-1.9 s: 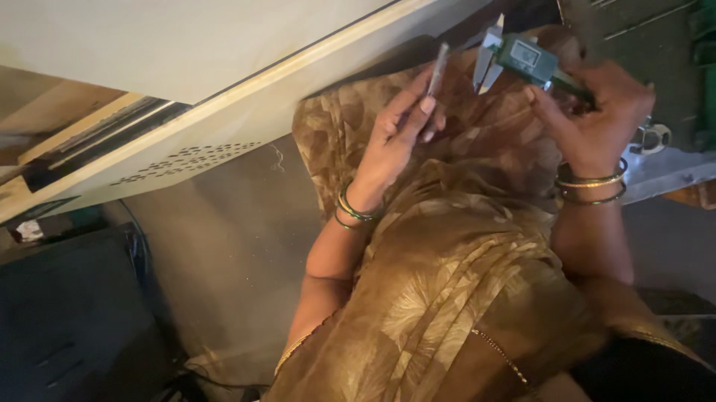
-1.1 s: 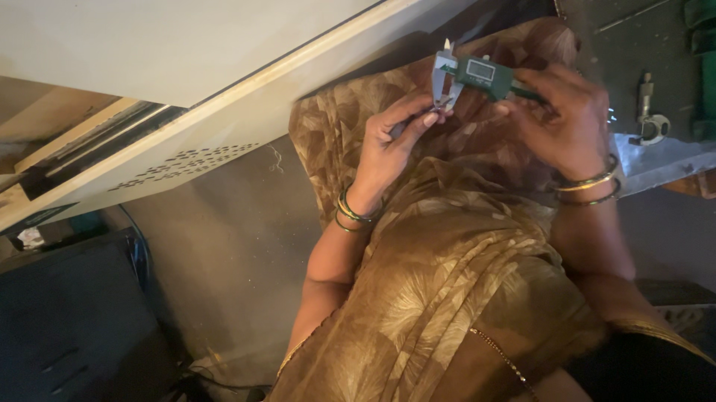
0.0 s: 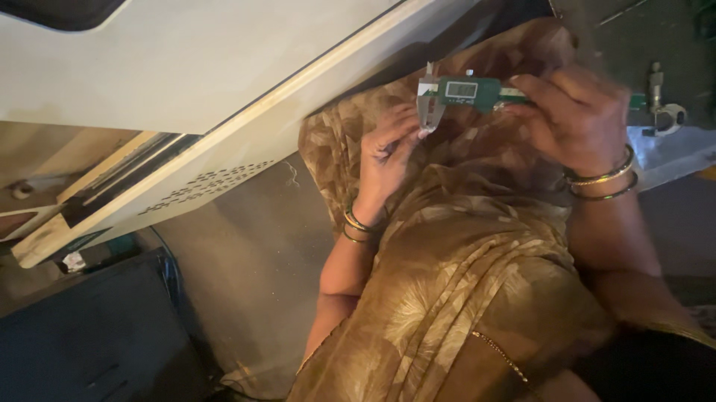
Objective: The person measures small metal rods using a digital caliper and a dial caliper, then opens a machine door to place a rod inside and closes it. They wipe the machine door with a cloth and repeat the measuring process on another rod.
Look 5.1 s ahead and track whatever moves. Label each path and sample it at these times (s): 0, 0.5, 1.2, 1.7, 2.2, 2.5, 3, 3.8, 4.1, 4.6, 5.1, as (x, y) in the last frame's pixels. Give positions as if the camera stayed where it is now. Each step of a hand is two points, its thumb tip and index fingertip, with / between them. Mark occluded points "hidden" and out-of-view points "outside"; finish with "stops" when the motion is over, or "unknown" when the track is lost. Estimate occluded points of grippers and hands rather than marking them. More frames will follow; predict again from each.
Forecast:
left hand: (423, 133)/(426, 120) (426, 135)/(428, 120) (426, 138)/(429, 126) (428, 146)/(434, 131) stops
right hand: (507, 103)/(523, 85) (510, 102)/(524, 84) (508, 104)/(522, 86) (514, 107)/(521, 87) (512, 107)/(524, 89) (507, 111)/(525, 93) (506, 115)/(526, 93) stops

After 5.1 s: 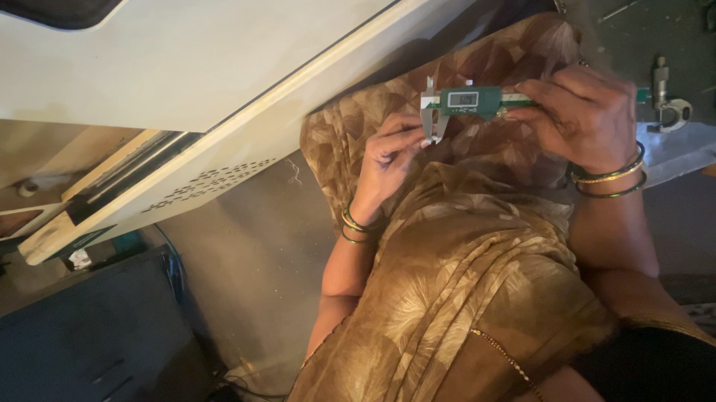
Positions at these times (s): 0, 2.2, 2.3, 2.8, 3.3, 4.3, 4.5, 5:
silver micrometer: (662, 96) (662, 96) (662, 96) (661, 69) (678, 68) (473, 108) (462, 111) (454, 115)
small metal rod: (432, 140) (425, 125) (440, 121) (435, 119) (445, 115) (442, 122) (442, 125) (442, 131)
left hand: (426, 143)/(434, 132) (429, 110)/(441, 109) (444, 109)/(455, 101) (436, 104)/(451, 92) (437, 127)/(445, 114) (443, 137)/(452, 125) (437, 145)/(455, 132) (441, 149)/(457, 136)
right hand: (505, 115)/(525, 91) outside outside (648, 67)/(683, 71) (677, 64)/(691, 56) (482, 82)/(488, 70) (476, 85)/(476, 78) (463, 92)/(472, 79)

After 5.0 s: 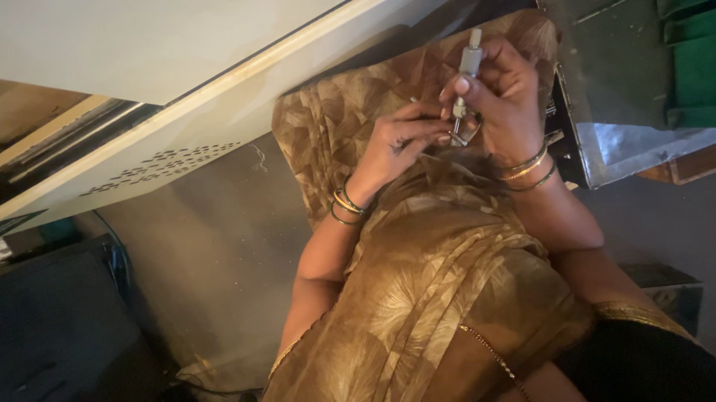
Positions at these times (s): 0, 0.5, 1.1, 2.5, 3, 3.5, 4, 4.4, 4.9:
silver micrometer: (463, 94) (463, 94) (464, 94) (458, 91) (439, 83) (442, 40) (447, 1) outside outside
small metal rod: (433, 118) (436, 120) (435, 120) (435, 129) (428, 119) (434, 81) (433, 50) (430, 46) (436, 50)
left hand: (431, 138)/(448, 124) (431, 138)/(449, 124) (429, 139)/(447, 127) (433, 132)/(441, 120) (427, 120)/(437, 111) (434, 83)/(443, 68) (433, 55)/(448, 41) (429, 50)/(444, 35) (435, 49)/(454, 40)
right hand: (460, 77)/(469, 65) (481, 58)/(463, 63) (480, 59)/(469, 58) (482, 58)/(454, 51) (453, 51)/(437, 46) outside outside outside outside

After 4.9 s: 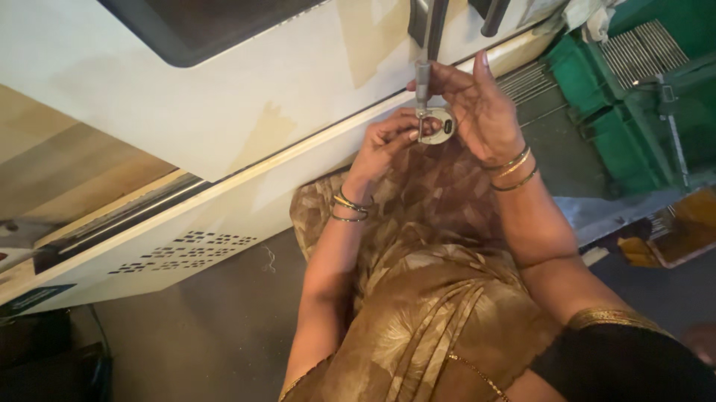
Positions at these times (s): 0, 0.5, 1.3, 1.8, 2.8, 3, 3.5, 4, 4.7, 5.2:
silver micrometer: (424, 99) (417, 83) (408, 88) (407, 91) (407, 105) stops
small metal rod: (417, 135) (405, 124) (402, 125) (402, 128) (413, 139) (413, 139) (414, 141) (405, 141) (397, 138) (399, 139)
left hand: (416, 134)/(429, 128) (407, 125)/(417, 117) (403, 125)/(411, 117) (404, 128)/(413, 121) (411, 141)/(417, 132) (410, 141)/(418, 132) (402, 145)/(417, 135) (404, 142)/(415, 134) (399, 136)/(409, 133) (400, 136)/(410, 133)
right hand: (487, 56)/(422, 70) (471, 35)/(400, 56) (455, 43)/(397, 51) (436, 63)/(402, 60) (423, 75)/(409, 82) (421, 77)/(409, 82) (415, 83)/(416, 86) (440, 58)/(405, 75) (431, 68)/(401, 76) (420, 74)/(400, 84)

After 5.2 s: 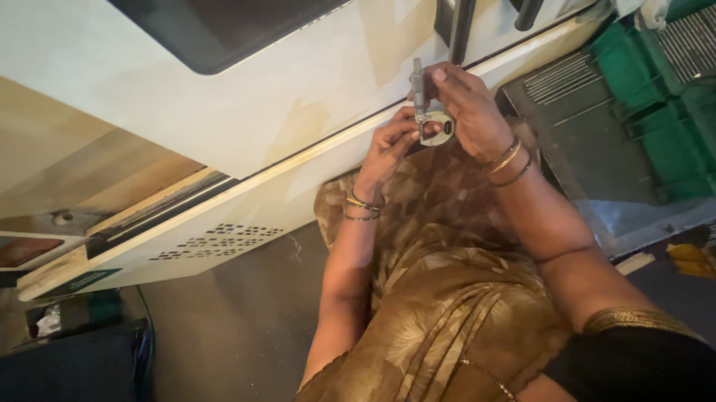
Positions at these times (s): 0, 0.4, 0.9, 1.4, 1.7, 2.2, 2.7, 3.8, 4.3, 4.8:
silver micrometer: (422, 106) (423, 107) (425, 109) (455, 117) (520, 131) (591, 195) (597, 196) (596, 206) stops
small metal rod: (420, 136) (420, 137) (422, 138) (443, 146) (488, 159) (504, 158) (505, 151) hidden hidden hidden
white sliding machine door with window: (229, 76) (229, 76) (229, 76) (229, 76) (229, 76) (229, 76) (229, 76) (229, 76) (206, 57) (211, 47)
left hand: (421, 133)/(431, 130) (421, 136)/(432, 133) (422, 137)/(433, 134) (441, 149)/(450, 142) (483, 163)/(494, 160) (498, 163)/(508, 158) (499, 152)/(508, 148) (439, 21)/outside (396, 7)/(375, 0) (411, 9)/(398, 4)
right hand: (441, 71)/(421, 81) (440, 73)/(423, 82) (436, 82)/(424, 86) (456, 98)/(443, 96) (529, 114)/(510, 107) (590, 182)/(593, 180) (593, 193)/(607, 184) unknown

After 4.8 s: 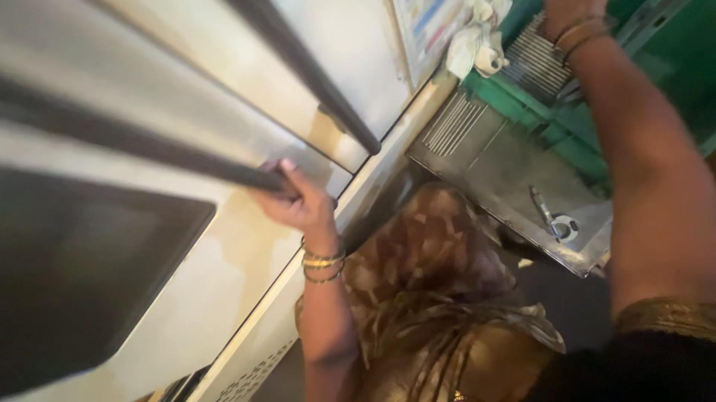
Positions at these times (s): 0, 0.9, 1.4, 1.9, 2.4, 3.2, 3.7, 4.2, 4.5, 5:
white sliding machine door with window: (140, 229) (102, 242) (91, 318) (63, 364) (36, 389) (26, 386) (24, 391) (25, 386) (26, 387) outside
small metal rod: hidden (364, 213) (318, 235) (205, 188) hidden hidden (126, 130) (119, 127) (115, 125) (108, 121)
left hand: (287, 164)/(274, 163) (286, 164)/(288, 160) (200, 274)/(207, 272) (130, 351)/(138, 349) (121, 370)/(126, 371) (123, 363)/(130, 365) (124, 363)/(130, 367) (126, 363)/(129, 366) (128, 359)/(134, 363) (132, 370)/(133, 374)
right hand: (527, 24)/(537, 16) (364, 217)/(366, 208) (316, 234)/(316, 231) (201, 191)/(203, 187) unknown

